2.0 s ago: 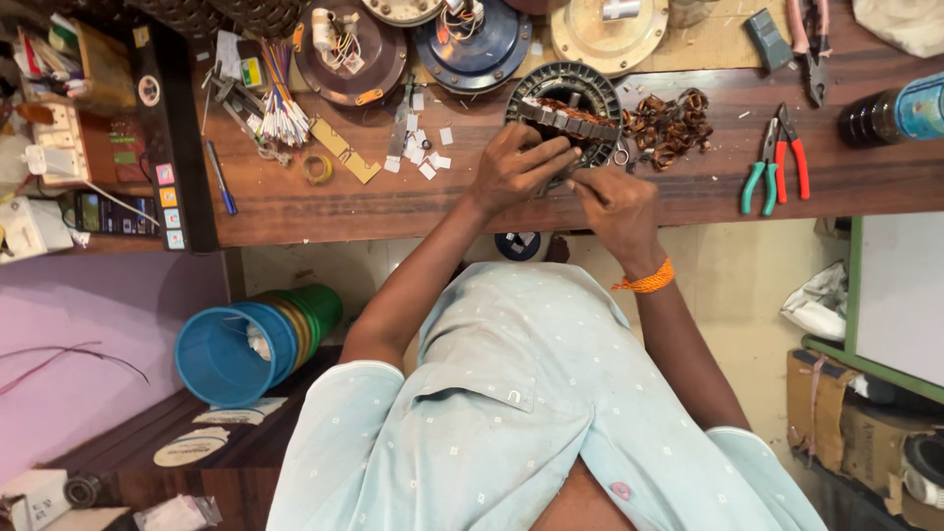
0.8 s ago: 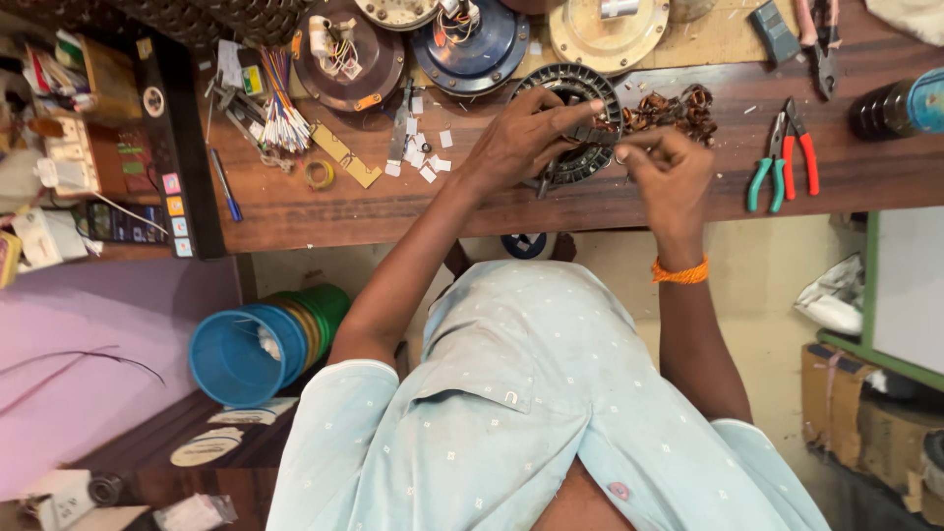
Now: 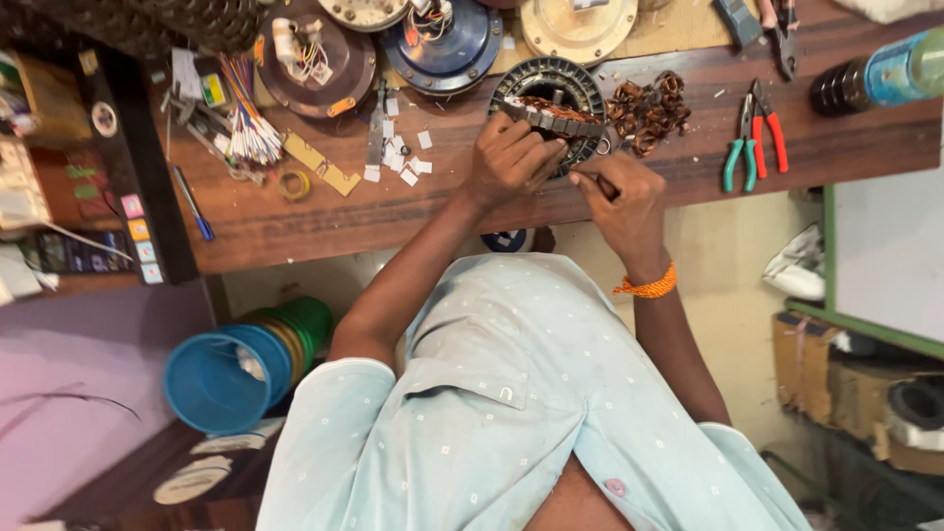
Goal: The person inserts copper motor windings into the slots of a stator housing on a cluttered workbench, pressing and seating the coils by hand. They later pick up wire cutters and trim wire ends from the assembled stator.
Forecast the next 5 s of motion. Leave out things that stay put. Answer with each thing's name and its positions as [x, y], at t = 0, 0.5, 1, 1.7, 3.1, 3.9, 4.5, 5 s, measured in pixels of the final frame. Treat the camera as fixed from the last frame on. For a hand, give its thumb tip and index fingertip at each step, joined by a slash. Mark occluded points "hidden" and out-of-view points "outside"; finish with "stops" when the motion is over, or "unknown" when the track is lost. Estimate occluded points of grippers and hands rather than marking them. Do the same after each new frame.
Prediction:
steel stator with copper windings: [553, 119] [540, 114] [556, 121] [557, 127] [543, 135] [536, 136] [543, 135] [559, 144]
left hand: [557, 149]/[556, 144] [550, 132]/[542, 140] [563, 140]/[584, 92] [556, 165]/[573, 152] [551, 155]/[566, 109] [544, 159]/[536, 162] [555, 157]/[548, 146] [557, 162]/[573, 136]
right hand: [573, 176]/[580, 168] [562, 94]/[568, 91] [600, 136]/[604, 134] [577, 174]/[583, 169] [572, 165]/[577, 161] [571, 140]/[577, 135] [595, 141]/[599, 136] [571, 179]/[567, 178]

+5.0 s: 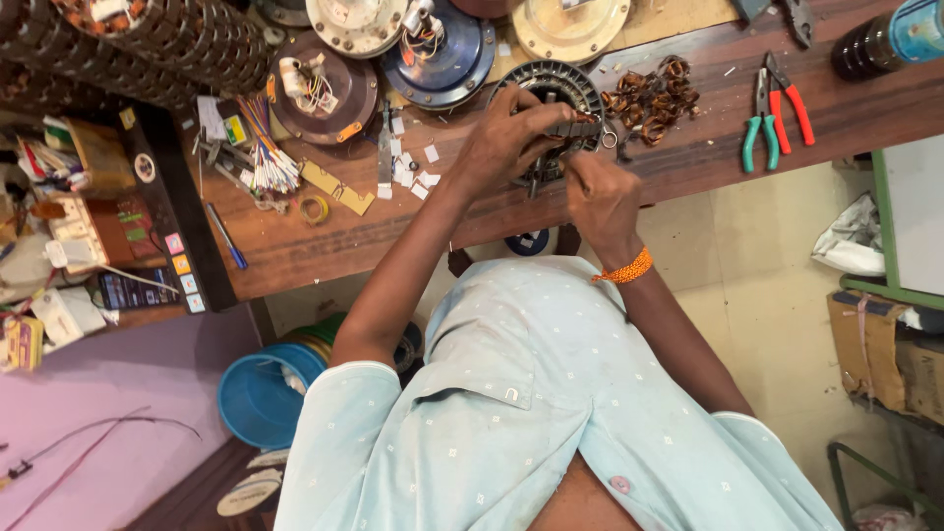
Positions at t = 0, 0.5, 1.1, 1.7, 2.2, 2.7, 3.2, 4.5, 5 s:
steel stator with copper windings: [555, 127] [530, 124] [530, 120] [547, 129] [535, 123] [533, 117] [543, 127] [535, 122] [555, 124]
left hand: [556, 147]/[566, 116] [539, 151]/[533, 148] [534, 148]/[524, 135] [548, 148]/[565, 123] [542, 146]/[537, 147] [528, 142]/[518, 145] [554, 145]/[563, 100] [542, 143]/[533, 151] [563, 144]/[574, 99]
right hand: [572, 162]/[567, 161] [560, 150]/[564, 143] [572, 97]/[575, 96] [559, 158]/[565, 154] [572, 161]/[578, 153] [570, 96]/[574, 91] [577, 162]/[584, 157] [563, 95]/[569, 91] [592, 149]/[595, 144]

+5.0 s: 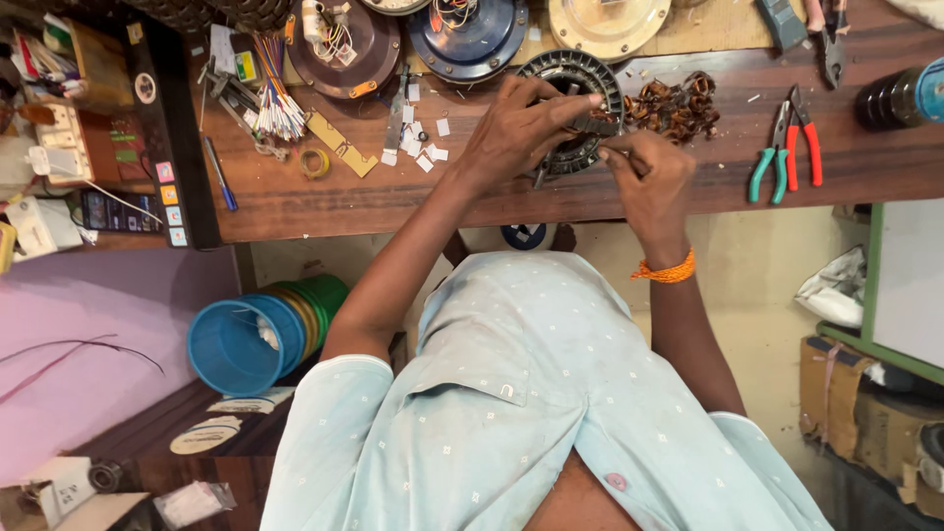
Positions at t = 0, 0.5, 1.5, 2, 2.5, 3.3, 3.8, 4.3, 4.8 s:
steel stator with copper windings: [572, 117] [566, 124] [543, 106] [546, 102] [558, 110] [555, 109] [547, 103] [559, 112] [559, 107]
left hand: [576, 139]/[595, 94] [569, 137]/[581, 99] [529, 133]/[524, 134] [541, 123]/[534, 131] [554, 126]/[570, 76] [554, 132]/[546, 130] [547, 123]/[541, 124] [556, 129]/[571, 86] [558, 154]/[567, 137]
right hand: [604, 148]/[608, 144] [590, 154]/[591, 148] [574, 135]/[581, 129] [576, 73]/[582, 73] [598, 131]/[603, 128] [575, 156]/[581, 153] [577, 81]/[585, 76] [578, 143]/[586, 140] [565, 163]/[574, 157]

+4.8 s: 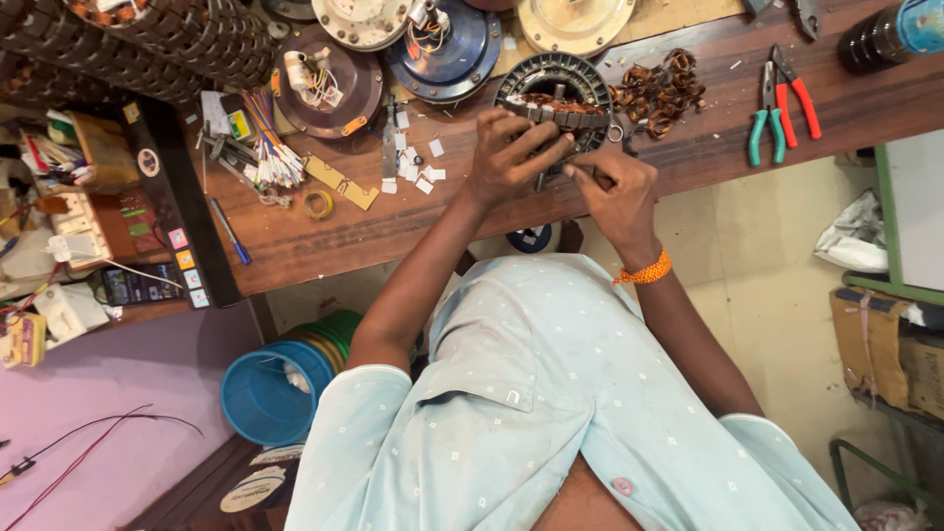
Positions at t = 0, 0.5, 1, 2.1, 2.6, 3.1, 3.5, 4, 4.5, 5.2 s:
left hand: [561, 158]/[567, 140] [555, 133]/[549, 142] [569, 141]/[565, 108] [549, 131]/[545, 139] [560, 150]/[572, 130] [557, 153]/[569, 132] [576, 143]/[571, 129] [571, 147]/[569, 134] [555, 139]/[556, 143] [548, 136]/[547, 145]
right hand: [570, 165]/[577, 158] [566, 98]/[566, 88] [604, 123]/[608, 121] [560, 93]/[561, 84] [601, 124]/[609, 121] [587, 144]/[589, 141] [585, 145]/[587, 137] [587, 157]/[594, 143] [559, 104]/[567, 97] [576, 97]/[583, 92]

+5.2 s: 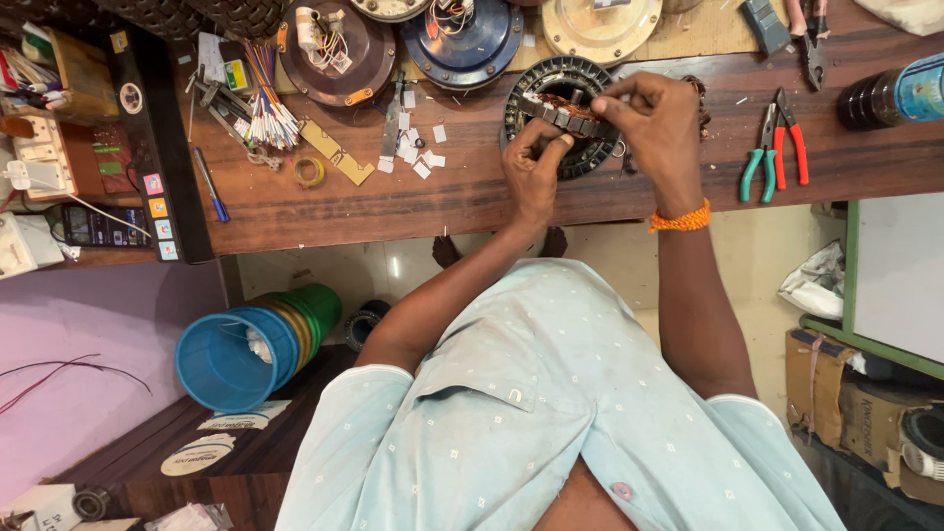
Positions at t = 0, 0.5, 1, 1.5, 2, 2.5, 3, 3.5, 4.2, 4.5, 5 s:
left hand: [565, 138]/[563, 147] [584, 144]/[610, 91] [563, 147]/[589, 127] [569, 144]/[563, 141] [570, 135]/[564, 131] [569, 139]/[596, 98] [556, 155]/[566, 142] [556, 133]/[547, 140] [585, 139]/[606, 101] [580, 137]/[603, 79] [565, 149]/[583, 129]
right hand: [600, 104]/[607, 100] [619, 146]/[625, 145] [569, 158]/[575, 153] [586, 145]/[597, 137] [609, 94]/[609, 93] [601, 158]/[606, 156] [570, 174]/[579, 169] [576, 96]/[583, 93] [630, 111]/[631, 108] [598, 159]/[605, 154] [567, 166]/[569, 161]

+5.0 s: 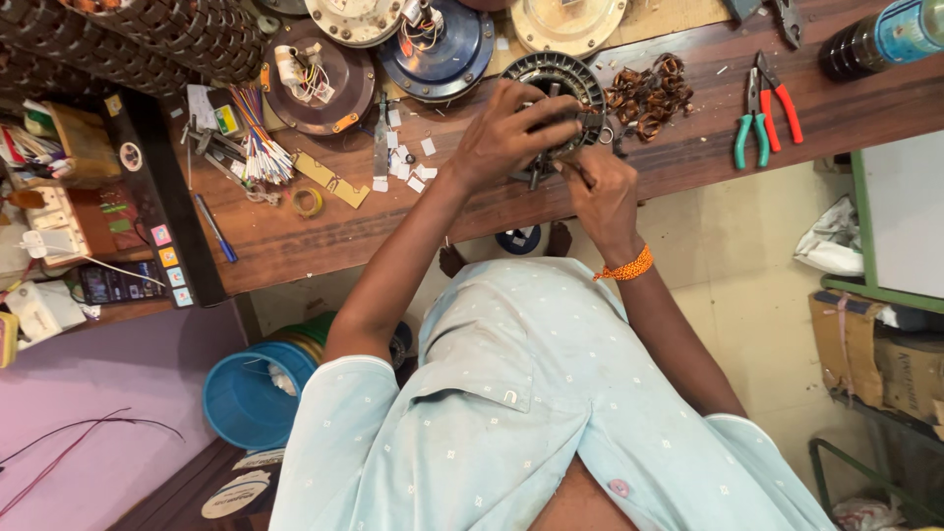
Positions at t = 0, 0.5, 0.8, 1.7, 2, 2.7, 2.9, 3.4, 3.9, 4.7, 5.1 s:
left hand: [558, 146]/[572, 124] [551, 139]/[543, 140] [556, 135]/[545, 139] [562, 152]/[569, 137] [564, 135]/[557, 135] [574, 140]/[574, 115] [572, 136]/[586, 99] [563, 142]/[558, 137] [554, 127]/[547, 137] [571, 144]/[573, 127] [566, 136]/[559, 131]
right hand: [561, 162]/[563, 157] [572, 108]/[576, 102] [581, 79]/[584, 77] [576, 155]/[580, 148] [592, 134]/[601, 126] [605, 110]/[610, 106] [594, 134]/[599, 129] [585, 166]/[591, 160] [575, 86]/[577, 80] [579, 151]/[585, 146] [595, 157]/[601, 146]

